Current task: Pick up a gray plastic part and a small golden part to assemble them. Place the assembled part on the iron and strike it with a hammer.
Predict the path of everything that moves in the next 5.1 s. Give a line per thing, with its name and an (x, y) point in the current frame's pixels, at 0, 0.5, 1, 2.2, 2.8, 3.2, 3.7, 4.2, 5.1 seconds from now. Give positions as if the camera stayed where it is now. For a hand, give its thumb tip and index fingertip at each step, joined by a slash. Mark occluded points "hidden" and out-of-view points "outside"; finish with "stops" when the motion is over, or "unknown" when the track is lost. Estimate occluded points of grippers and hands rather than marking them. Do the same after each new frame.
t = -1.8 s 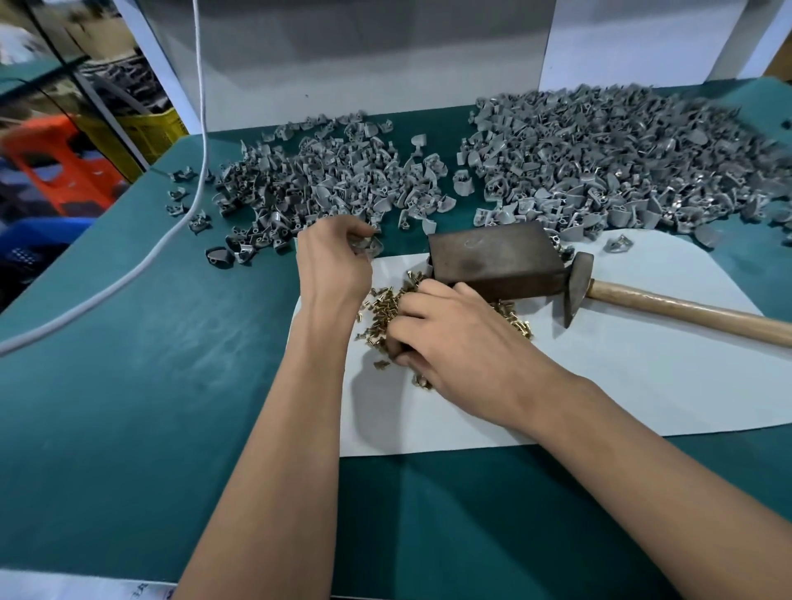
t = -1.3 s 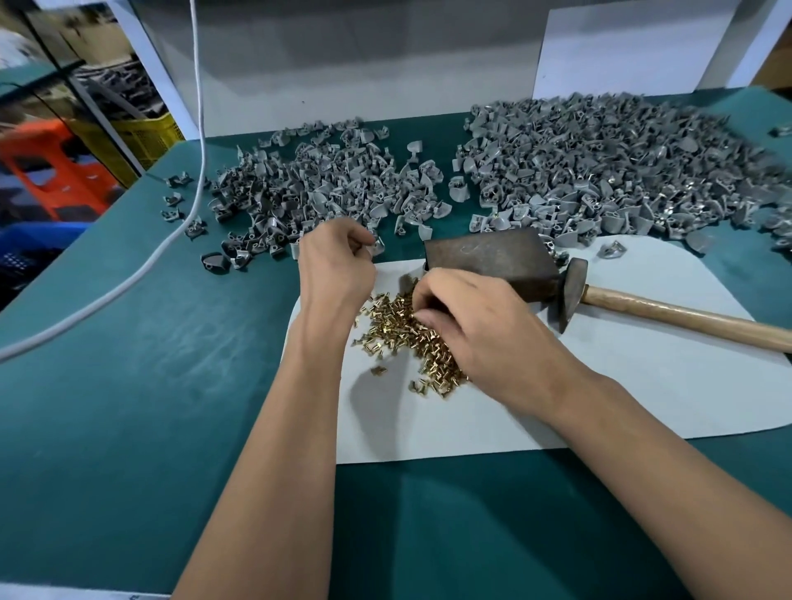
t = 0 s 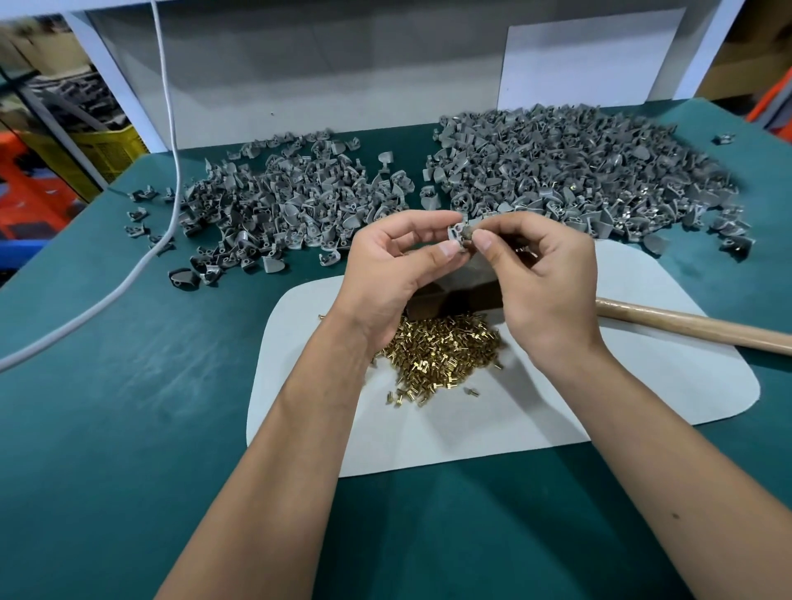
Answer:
wooden-handled hammer: (650, 318) (650, 318) (650, 318) (650, 318) (650, 318) (661, 324) (572, 219) (508, 221) (494, 226)
gray plastic part: (460, 234) (463, 235) (472, 237) (480, 232) (480, 242) (468, 264) stops
small golden rivet: (468, 240) (469, 241) (475, 243) (483, 233) (484, 243) (470, 263) (467, 264) (468, 268) hidden
left hand: (455, 255)/(457, 226) (469, 259)/(461, 224) (468, 267)/(462, 234) (477, 255)/(466, 229) (479, 266)/(474, 238) (460, 259)/(463, 246) (457, 272)/(458, 263) stops
right hand: (477, 234)/(474, 223) (478, 238)/(471, 235) (485, 248)/(476, 247) (501, 228)/(496, 227) (499, 241)/(494, 239) (545, 281)/(556, 278) (567, 227)/(580, 257) (506, 230)/(517, 250) (489, 229)/(497, 242)

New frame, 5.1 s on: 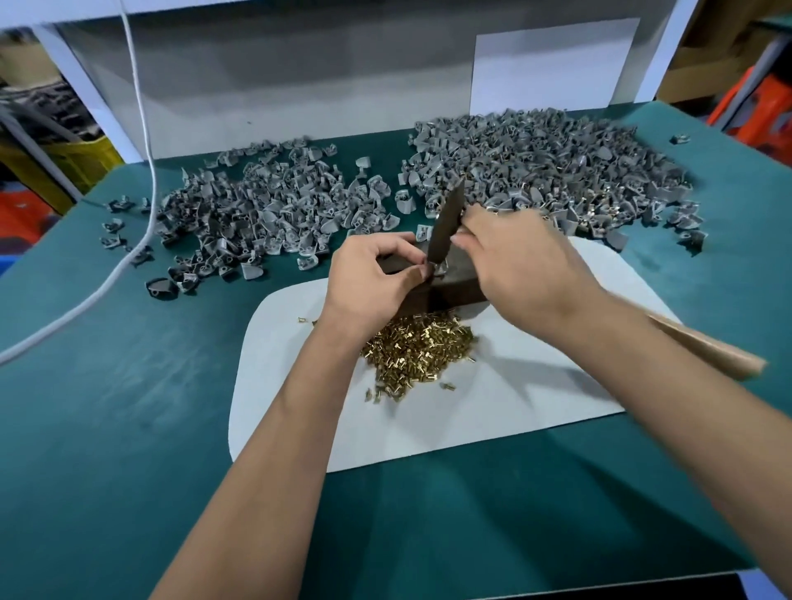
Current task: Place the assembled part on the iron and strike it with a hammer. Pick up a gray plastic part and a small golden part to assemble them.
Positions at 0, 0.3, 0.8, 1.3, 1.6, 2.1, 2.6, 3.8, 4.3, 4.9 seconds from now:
wooden-handled hammer: (447, 225) (454, 225) (475, 173) (512, 240) (516, 291) (603, 312) stops
gray plastic part: (438, 267) (437, 267) (438, 265) (434, 264) (437, 266) (444, 246) hidden hidden hidden hidden
gray plastic part: hidden hidden hidden hidden hidden hidden (315, 267) (371, 223) (424, 241) (433, 249)
left hand: (428, 274)/(429, 267) (429, 273)/(430, 264) (428, 273)/(430, 265) (420, 267)/(427, 264) (422, 269)/(429, 269) (380, 227)/(385, 237) (315, 270)/(322, 259) (380, 230)/(373, 221) (418, 263)/(419, 231) (430, 272)/(428, 243)
right hand: (456, 229)/(465, 242) (464, 229)/(477, 245) (483, 180)/(485, 191) (520, 250)/(531, 252) (519, 285)/(534, 286) (436, 257)/(444, 245) (379, 297)/(374, 290) (446, 257)/(438, 245) (439, 251)/(452, 228) (443, 252)/(455, 233)

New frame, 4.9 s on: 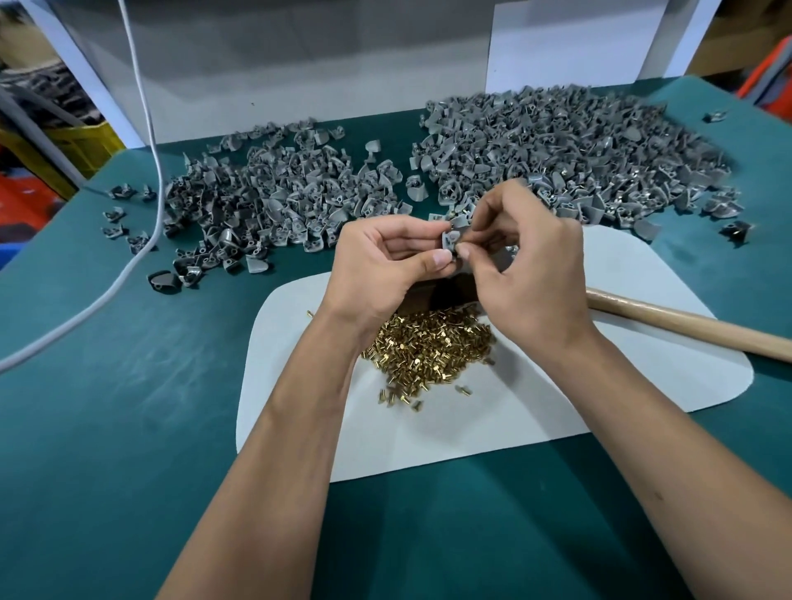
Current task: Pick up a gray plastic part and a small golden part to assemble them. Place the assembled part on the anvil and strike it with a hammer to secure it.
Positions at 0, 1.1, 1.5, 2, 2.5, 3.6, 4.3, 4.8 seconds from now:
wooden-handled hammer: (650, 314) (650, 314) (650, 314) (650, 314) (650, 314) (488, 207) (476, 206) (475, 194)
gray plastic part: (452, 241) (455, 234) (459, 226) (462, 228) (460, 242) (450, 256) stops
left hand: (448, 266)/(446, 235) (452, 261)/(439, 215) (449, 247)/(449, 224) (453, 244)/(450, 231) (447, 262)/(453, 243) (436, 255)/(440, 246) stops
right hand: (463, 244)/(477, 225) (473, 228)/(467, 222) (473, 224)/(467, 225) (476, 225)/(469, 222) (476, 235)/(464, 228) (495, 212)/(503, 236) (479, 209)/(493, 227) (478, 192)/(488, 207)

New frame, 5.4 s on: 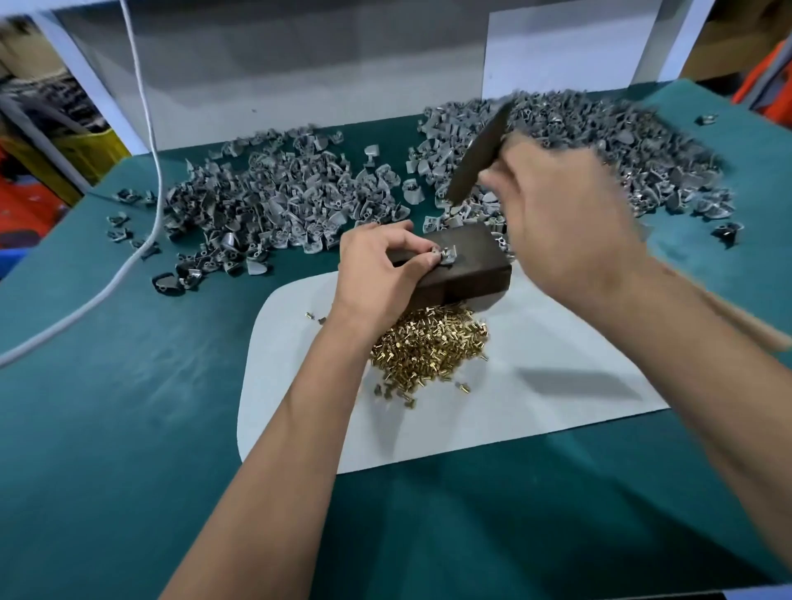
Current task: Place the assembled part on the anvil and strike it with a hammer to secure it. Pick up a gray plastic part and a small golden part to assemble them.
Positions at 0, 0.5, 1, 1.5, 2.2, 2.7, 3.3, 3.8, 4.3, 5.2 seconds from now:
wooden-handled hammer: (480, 153) (468, 210) (537, 281) (675, 304) (675, 304) (531, 279) (473, 199) (477, 178) (482, 196) (494, 204)
gray plastic part: (447, 255) (446, 256) (447, 254) (453, 256) (465, 244) (450, 252) (447, 255) (449, 254) (456, 259) (460, 256)
small golden rivet: (447, 252) (446, 254) (447, 252) (454, 249) (465, 245) (450, 252) (449, 255) (450, 254) hidden hidden
left hand: (431, 257)/(434, 251) (432, 256)/(435, 249) (433, 248)/(440, 244) (435, 252)/(441, 249) (461, 265)/(455, 240) (444, 267)/(439, 255) (440, 262)/(433, 253) (438, 264)/(430, 259) (459, 266)/(447, 259) (466, 273)/(438, 246)
right hand: (481, 174)/(492, 184) (475, 212)/(483, 220) (541, 294)/(558, 285) (447, 269)/(449, 248) (466, 256)/(460, 231) (547, 304)/(569, 289) (487, 213)/(501, 229) (490, 198)/(505, 214) (492, 218)/(510, 239) (499, 225)/(514, 241)

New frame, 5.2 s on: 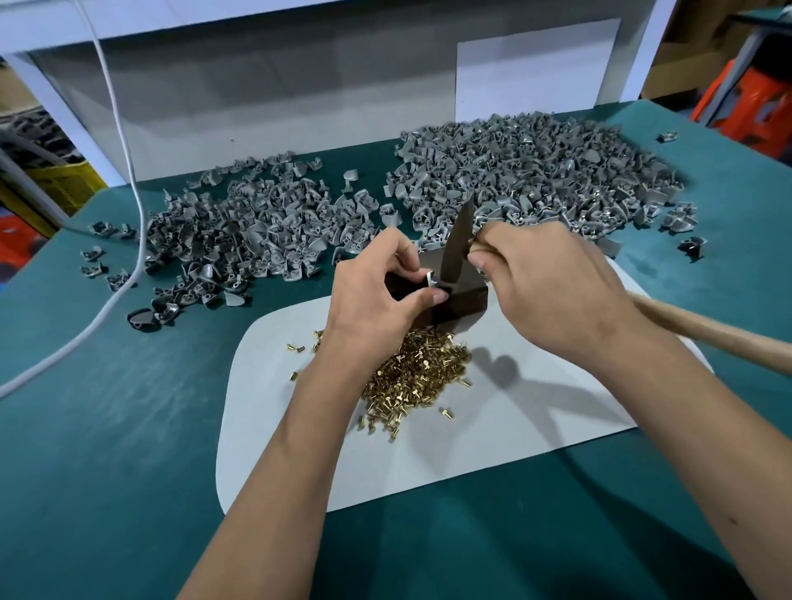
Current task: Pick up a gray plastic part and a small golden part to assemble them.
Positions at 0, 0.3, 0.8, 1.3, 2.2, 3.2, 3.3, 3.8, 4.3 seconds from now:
wooden-handled hammer: (458, 241) (456, 239) (471, 218) (462, 222) (454, 194) (446, 180) (434, 236) (500, 298) (540, 320)
gray plastic part: (437, 281) (436, 280) (426, 272) (419, 280) (424, 281) (421, 282) (421, 285) (431, 288) (434, 289)
left hand: (444, 297)/(415, 273) (440, 296)/(413, 277) (431, 281)/(424, 260) (400, 253)/(402, 264) (414, 286)/(410, 283) (411, 287)/(408, 283) (412, 288)/(409, 283) (412, 291)/(418, 292) (420, 291)/(421, 290)
right hand: (473, 250)/(488, 265) (468, 249)/(488, 263) (484, 230)/(501, 249) (478, 236)/(492, 258) (467, 211)/(473, 222) (456, 201)/(465, 214) (444, 245)/(459, 254) (511, 307)/(523, 300) (433, 308)/(429, 280)

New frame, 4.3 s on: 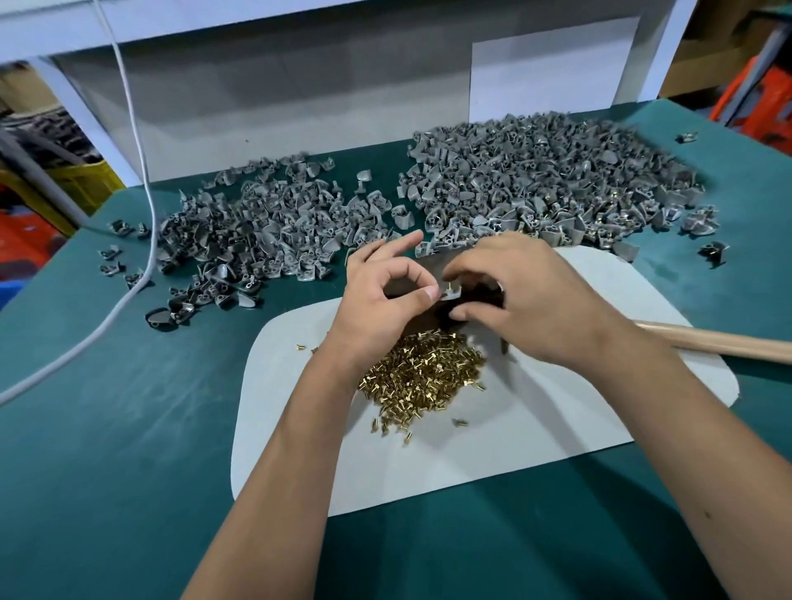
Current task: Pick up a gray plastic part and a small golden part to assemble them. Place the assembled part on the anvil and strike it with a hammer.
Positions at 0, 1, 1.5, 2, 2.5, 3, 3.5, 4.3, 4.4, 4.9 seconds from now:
gray plastic part: hidden hidden hidden (311, 287) (328, 258) (441, 271) (448, 275) (451, 280) (449, 281) (447, 272)
left hand: (434, 293)/(436, 293) (335, 256)/(342, 255) (276, 304)/(292, 286) (333, 292)/(322, 263) (337, 258)/(325, 229) (454, 296)/(439, 257) (460, 301)/(446, 260) (461, 301)/(457, 266) (462, 301)/(452, 266) (451, 287)/(438, 264)
right hand: (448, 311)/(444, 283) (454, 215)/(480, 221) (315, 392)/(316, 365) (337, 366)/(339, 371) (404, 294)/(392, 291) (460, 276)/(459, 256) (462, 279)/(473, 251) (471, 286)/(473, 271) (466, 282)/(472, 272) (461, 268)/(457, 265)

